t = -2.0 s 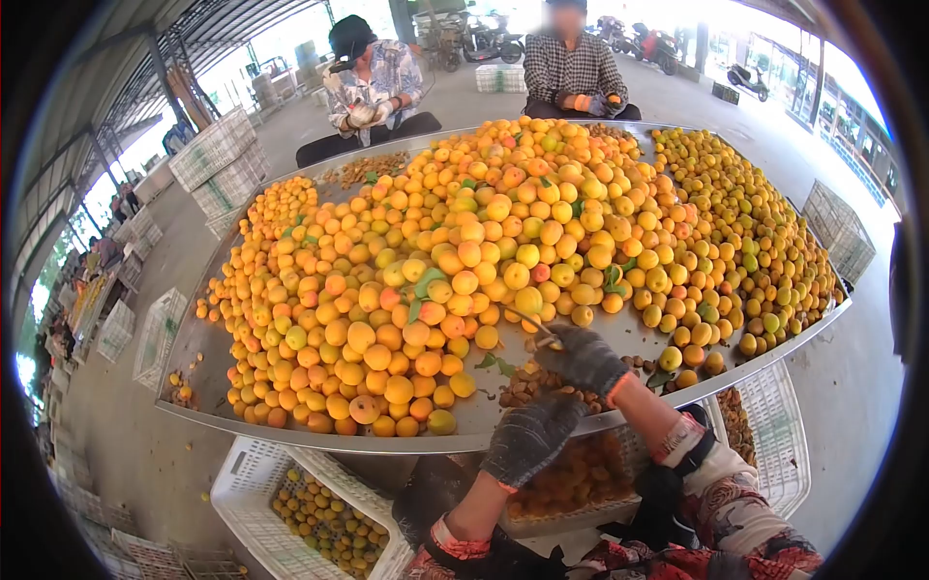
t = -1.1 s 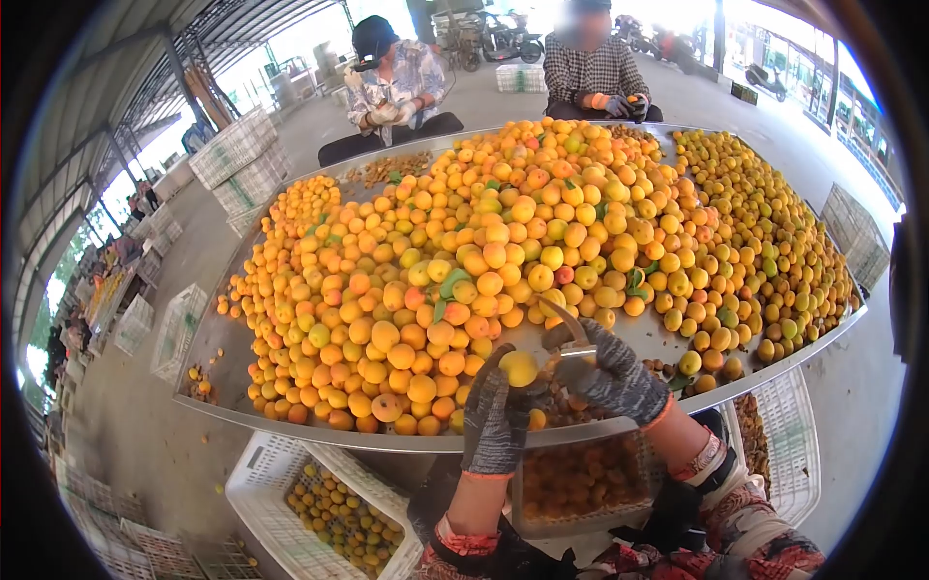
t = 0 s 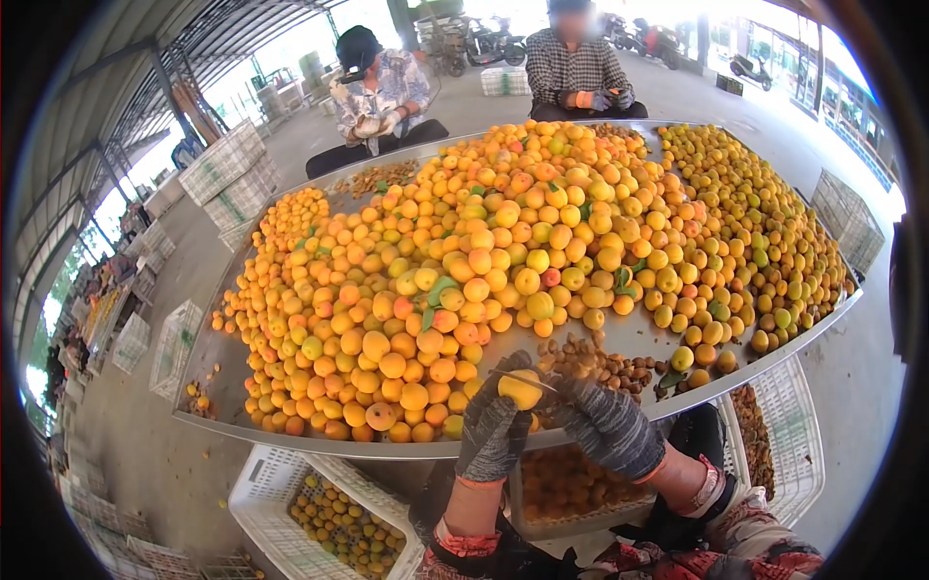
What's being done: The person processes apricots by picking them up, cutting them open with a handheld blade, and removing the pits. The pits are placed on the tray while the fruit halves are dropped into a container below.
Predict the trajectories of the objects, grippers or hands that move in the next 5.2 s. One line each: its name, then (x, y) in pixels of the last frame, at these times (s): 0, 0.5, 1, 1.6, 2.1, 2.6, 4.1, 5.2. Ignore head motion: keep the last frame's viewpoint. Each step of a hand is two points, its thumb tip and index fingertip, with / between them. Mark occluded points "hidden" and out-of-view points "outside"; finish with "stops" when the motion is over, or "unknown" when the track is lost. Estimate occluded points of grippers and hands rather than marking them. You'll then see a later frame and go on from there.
curved knife with red handle: (555, 389) (561, 383) (550, 364) (546, 363) (541, 369) (540, 374) (557, 382) (557, 384)
yellow apricot: (520, 389) (531, 389) (530, 371) (525, 367) (521, 368) (521, 369) (534, 385) (534, 379)
left hand: (509, 399)/(518, 364) (535, 400)/(531, 371) (533, 378)/(535, 358) (522, 375)/(525, 360) (517, 373)/(526, 358) (510, 375)/(531, 364) (543, 395)/(540, 367) (549, 385)/(543, 366)
right hand: (562, 418)/(563, 390) (576, 421)/(565, 387) (559, 417)/(553, 379) (554, 409)/(549, 376) (542, 412)/(542, 373) (546, 413)/(546, 373) (578, 435)/(561, 404) (571, 424)/(549, 390)

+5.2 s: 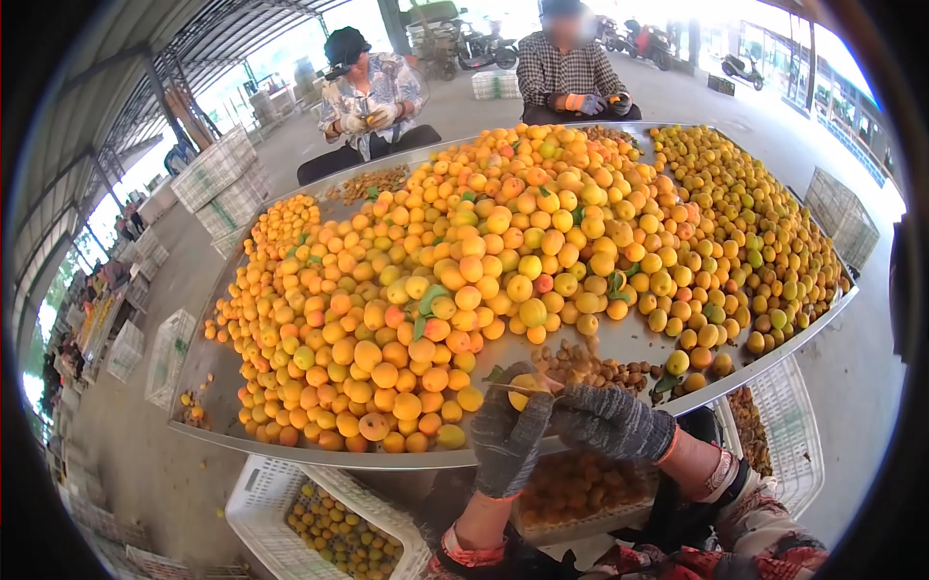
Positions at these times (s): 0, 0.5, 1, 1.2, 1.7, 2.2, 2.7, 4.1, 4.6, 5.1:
curved knife with red handle: (550, 394) (547, 394) (550, 391) (578, 408) (570, 410) (565, 405) (559, 397) (606, 384) (608, 355) (626, 366)
yellow apricot: (527, 390) (525, 384) (531, 382) (518, 381) (514, 384) (518, 384) (529, 383) (536, 393) (559, 396) (596, 392)
left hand: (542, 396)/(536, 377) (519, 385)/(527, 376) (529, 390)/(532, 382) (508, 380)/(522, 375) (489, 368)/(520, 369) (492, 374)/(525, 373) (512, 385)/(522, 371) (522, 400)/(525, 389) (547, 408)/(551, 394) (578, 453)/(585, 425)
right hand: (565, 434)/(542, 400) (556, 426)/(547, 388) (565, 430)/(553, 408) (586, 438)/(574, 411) (578, 431)/(574, 420) (579, 437)/(567, 413) (566, 424)/(558, 394) (592, 411)/(586, 386) (574, 399)/(573, 375) (617, 388)/(608, 366)

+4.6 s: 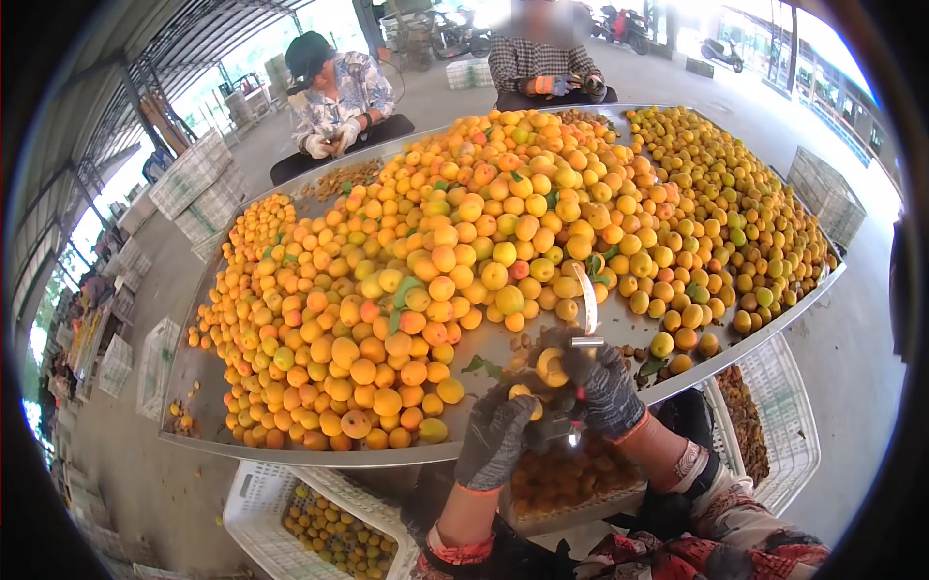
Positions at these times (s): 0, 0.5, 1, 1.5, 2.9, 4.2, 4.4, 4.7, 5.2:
curved knife with red handle: (586, 341) (605, 352) (595, 342) (618, 305) (597, 347) (543, 342) (526, 379) (566, 370) (511, 352)
yellow apricot: (537, 386) (575, 380) (510, 370) (477, 361) (507, 382) (509, 377) hidden hidden hidden
left hand: (525, 399)/(529, 383) (562, 443)/(567, 414) (522, 379)/(511, 355) (483, 370)/(473, 347) (486, 374)/(505, 362) (483, 364)/(504, 357) (505, 369)/(520, 365) (523, 385)/(530, 375) (561, 447)/(570, 430)
right hand: (553, 387)/(551, 363) (596, 375)/(587, 353) (586, 359)/(578, 339) (609, 314)/(601, 299) (540, 347)/(546, 323) (526, 368)/(522, 337) (526, 400)/(521, 362) (547, 403)/(545, 379) (499, 372)/(500, 350)

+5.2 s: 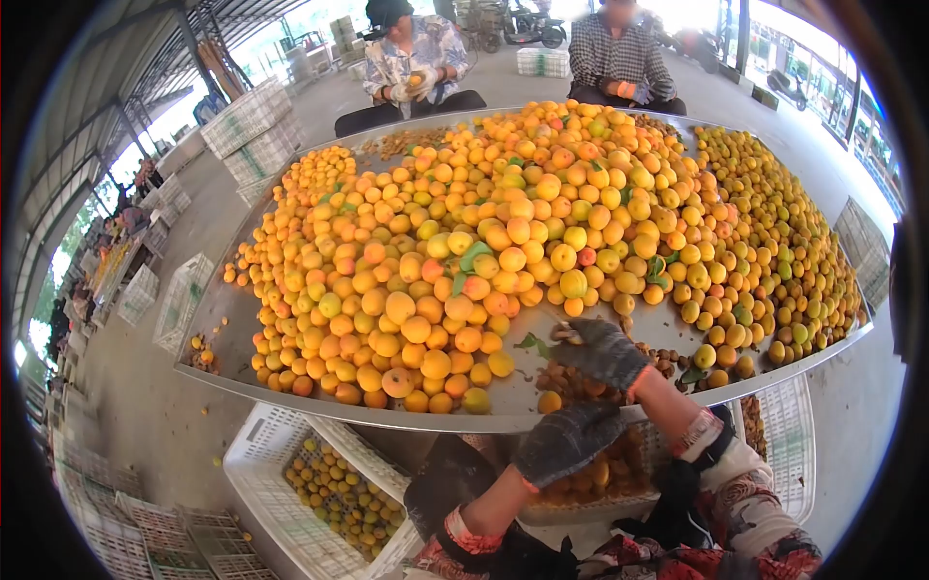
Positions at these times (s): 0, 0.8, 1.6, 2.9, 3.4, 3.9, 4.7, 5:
curved knife with red handle: (569, 335) (553, 336) (584, 363) (589, 362) (591, 372) (629, 355) (655, 358) (642, 354)
yellow-orange apricot: hidden (524, 352) (541, 346) (563, 343) (547, 342) (598, 368) (625, 369) (609, 355)
left hand: (610, 434)/(620, 419) (520, 362)/(516, 344) (525, 355)/(541, 329) (554, 345)/(554, 327) (544, 340)/(554, 337) (582, 370)/(585, 358) (604, 396)/(604, 377) (598, 369)/(591, 345)
right hand: (555, 352)/(557, 331) (535, 364)/(529, 335) (582, 394)/(581, 349) (589, 392)/(584, 353) (601, 393)/(590, 372) (597, 395)/(602, 348) (645, 377)/(627, 372) (631, 364)/(618, 355)

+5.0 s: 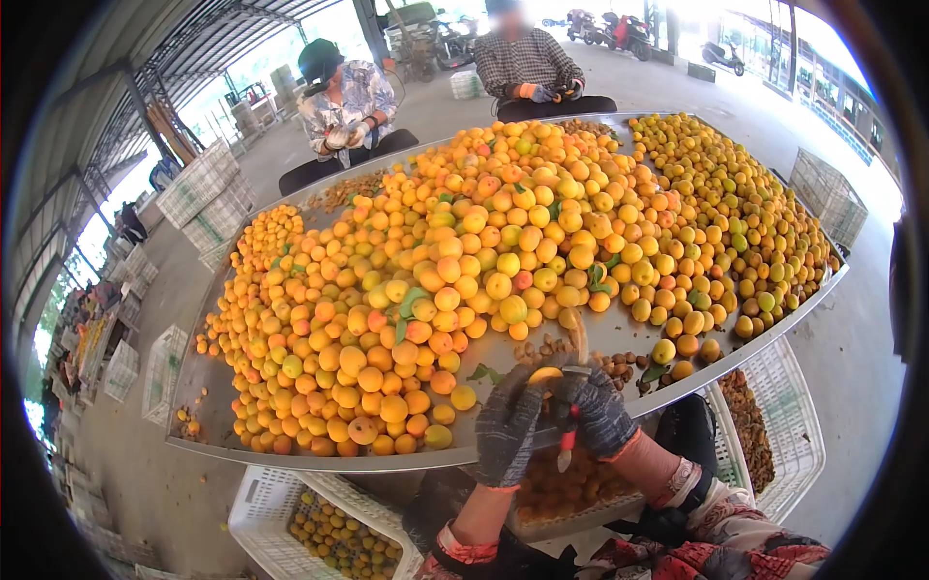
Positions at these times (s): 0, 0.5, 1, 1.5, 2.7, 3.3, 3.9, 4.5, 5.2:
curved knife with red handle: (578, 371) (576, 379) (631, 315) (613, 335) (549, 374) (569, 380) (553, 364) (530, 352) (540, 368)
yellow-orange apricot: (544, 378) (527, 381) (513, 393) (520, 401) hidden hidden hidden hidden hidden
reddish-orange apricot: (443, 381) (443, 381) (443, 381) (443, 381) (443, 381) (482, 374) (522, 366) (517, 355) (480, 372)
left hand: (535, 393)/(527, 371) (520, 383)/(518, 365) (495, 383)/(512, 370) (499, 386)/(518, 378) (534, 390)/(529, 377) (467, 389)/(441, 377) (499, 376)/(479, 364) (510, 381)/(495, 370) (491, 391)/(470, 354)
right hand: (566, 384)/(554, 377) (564, 377)/(553, 374) (614, 300)/(608, 275) (584, 326)/(581, 300) (550, 411)/(539, 370) (567, 397)/(561, 365) (564, 391)/(559, 365) (527, 363)/(524, 340) (542, 403)/(537, 368)

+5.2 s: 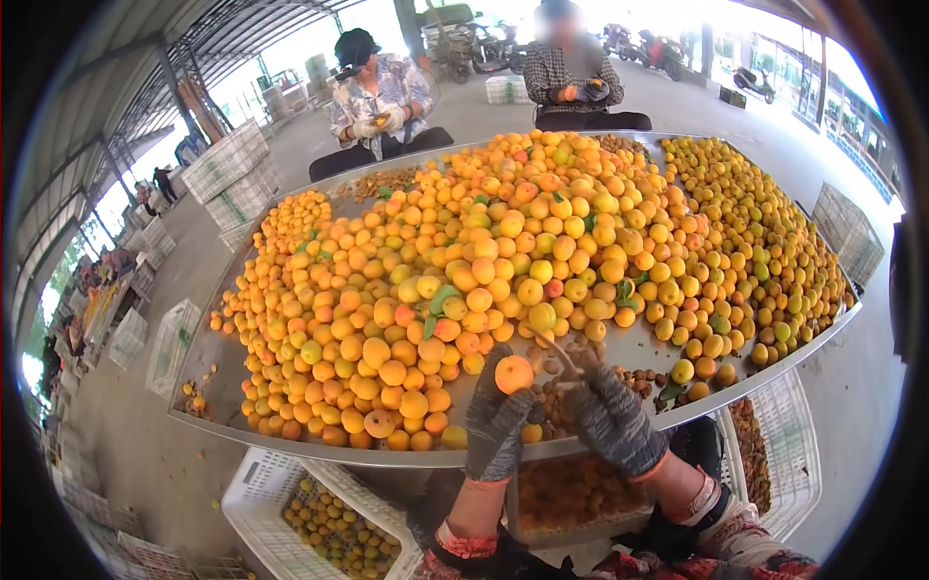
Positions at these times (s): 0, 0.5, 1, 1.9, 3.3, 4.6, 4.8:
curved knife with red handle: (572, 376) (563, 381) (562, 393) (559, 388) (577, 407) (540, 398) (539, 399)
reddish-orange apricot: (512, 374) (532, 370) (518, 372) (536, 380) (518, 384) (522, 385) (530, 384)
left hand: (524, 394)/(504, 356) (530, 379)/(521, 355) (526, 391)/(503, 354) (531, 387)/(535, 370) (497, 374)/(534, 367) (522, 381)/(528, 382) (518, 380)/(529, 385)
right hand: (572, 410)/(569, 375) (560, 416)/(561, 381) (565, 422)/(563, 395) (564, 426)/(554, 395) (576, 436)/(568, 419) (552, 428)/(542, 407) (553, 428)/(545, 405)

